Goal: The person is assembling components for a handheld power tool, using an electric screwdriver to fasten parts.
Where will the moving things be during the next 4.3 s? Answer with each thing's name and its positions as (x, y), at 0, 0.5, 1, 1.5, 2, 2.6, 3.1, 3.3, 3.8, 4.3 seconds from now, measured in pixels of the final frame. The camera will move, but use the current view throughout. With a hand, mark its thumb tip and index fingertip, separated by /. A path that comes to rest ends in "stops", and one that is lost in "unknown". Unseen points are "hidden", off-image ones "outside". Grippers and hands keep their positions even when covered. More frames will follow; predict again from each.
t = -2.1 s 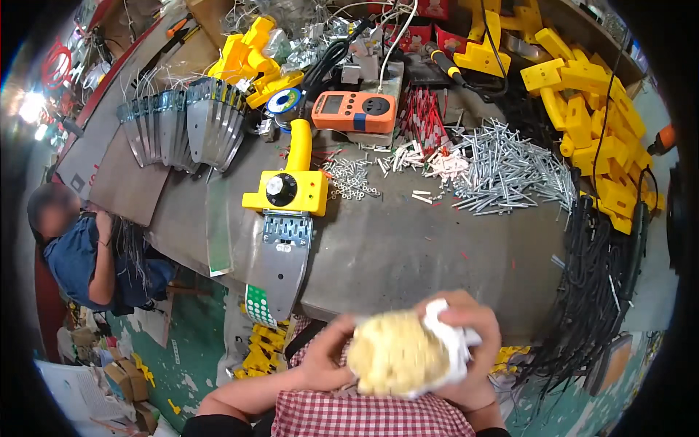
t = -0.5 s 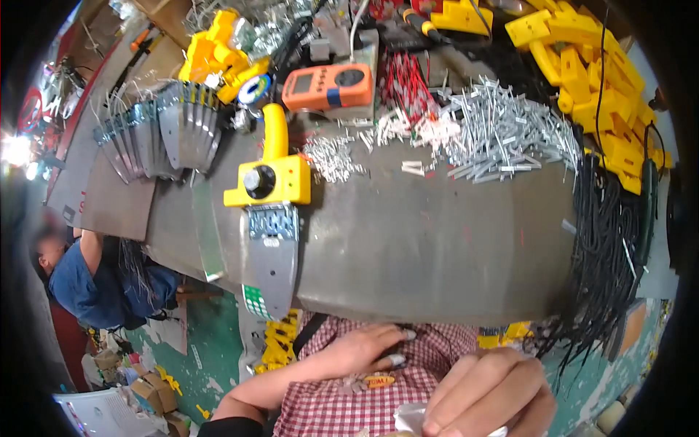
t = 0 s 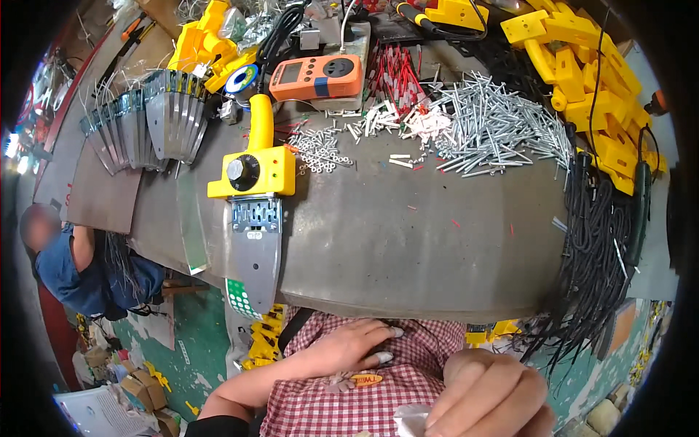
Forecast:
corn cob wrapped in white tissue: (413, 424) (427, 319) (421, 289) (480, 428) (412, 425) (415, 428) (417, 430) (418, 431) (416, 289) (432, 365)
left hand: (387, 358)/(397, 331) (380, 356)/(392, 334) (386, 348)/(390, 324) (386, 352)/(397, 326) (390, 351)/(398, 326) (389, 349)/(396, 325) (388, 348)/(393, 325) (386, 348)/(392, 323) stops
right hand: outside (437, 355)/(462, 265) (445, 309)/(444, 237) outside/(483, 436) outside outside outside outside (411, 322)/(457, 252) (455, 367)/(479, 317)

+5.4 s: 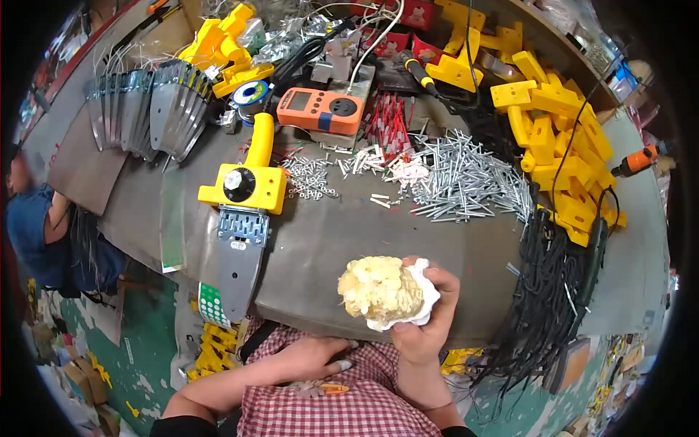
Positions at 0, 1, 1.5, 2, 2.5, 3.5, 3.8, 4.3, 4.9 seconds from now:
corn cob wrapped in white tissue: (387, 291) (389, 313) (390, 319) (387, 322) (422, 313) (379, 349) (377, 422) hidden hidden
left hand: (347, 366)/(353, 346) (349, 366)/(351, 346) (320, 361)/(341, 334) (336, 334)/(358, 307) (345, 372)/(352, 366) (303, 345)/(287, 296) (337, 380)/(349, 358) (340, 379)/(352, 359) (339, 374)/(351, 356)
right hand: (387, 323)/(423, 273) (381, 345)/(428, 315) (386, 349)/(426, 320) (386, 349)/(420, 314) (426, 286)/(402, 273) (387, 376)/(421, 355) outside/(434, 436) outside outside

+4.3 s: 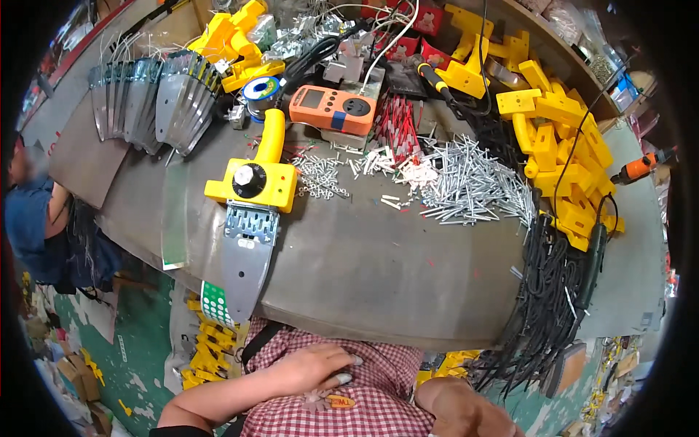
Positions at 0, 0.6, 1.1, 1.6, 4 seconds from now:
corn cob wrapped in white tissue: hidden hidden (369, 434) (394, 423) hidden
right hand: outside outside outside outside (511, 420)/(491, 424)

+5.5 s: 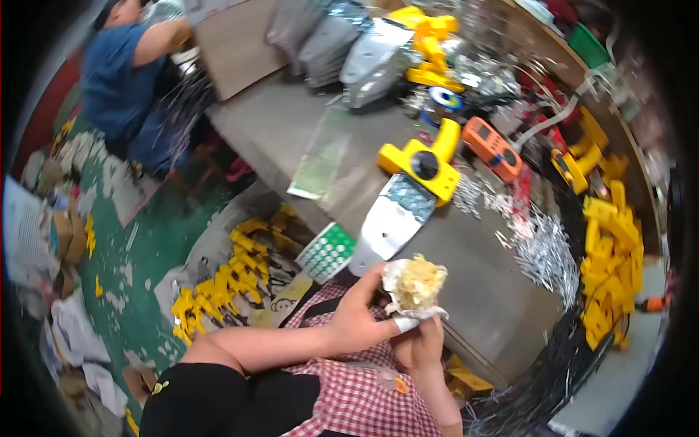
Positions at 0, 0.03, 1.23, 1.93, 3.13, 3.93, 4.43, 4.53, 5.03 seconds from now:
corn cob wrapped in white tissue: (416, 287) (412, 290) (269, 150) hidden hidden hidden hidden hidden hidden
bundled black power cord with plug: (478, 103) (478, 103) hidden hidden (484, 102) (489, 115) stops
left hand: (408, 322)/(398, 268) (406, 324)/(399, 270) (290, 134)/(281, 131) (283, 131)/(284, 119) (402, 141)/(408, 135) (407, 178)/(433, 166) (412, 176)/(430, 163) (413, 180)/(430, 168) (405, 190)/(431, 178)
right hand: (422, 311)/(413, 275) (419, 311)/(413, 275) (395, 301)/(394, 292) (369, 323)/(369, 306) (520, 112)/(520, 98) (511, 138)/(511, 139) (500, 145)/(508, 146) stops

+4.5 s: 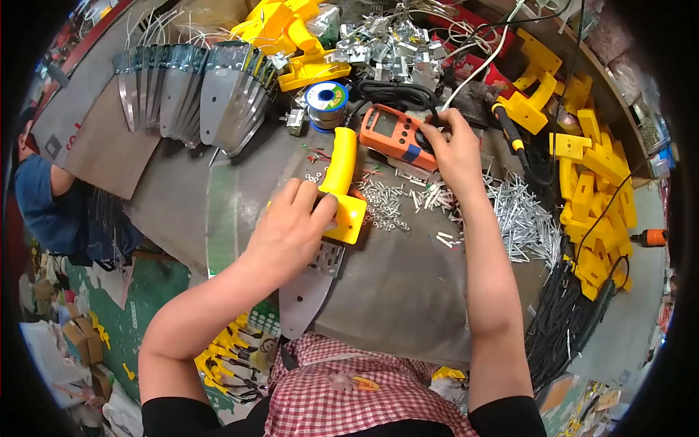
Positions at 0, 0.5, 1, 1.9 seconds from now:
yellow pipe welder with black dial and grey plate: (329, 233) (323, 230) (327, 230) (196, 323)
bundled black power cord with plug: (395, 94) (395, 93) (397, 94) (171, 307)
left hand: (317, 222)/(331, 202) (310, 239)/(331, 220) (304, 223)/(321, 212) (180, 320)/(177, 301)
right hand: (423, 126)/(434, 122) (422, 126)/(433, 122) (423, 125)/(433, 122) (317, 296)/(304, 276)

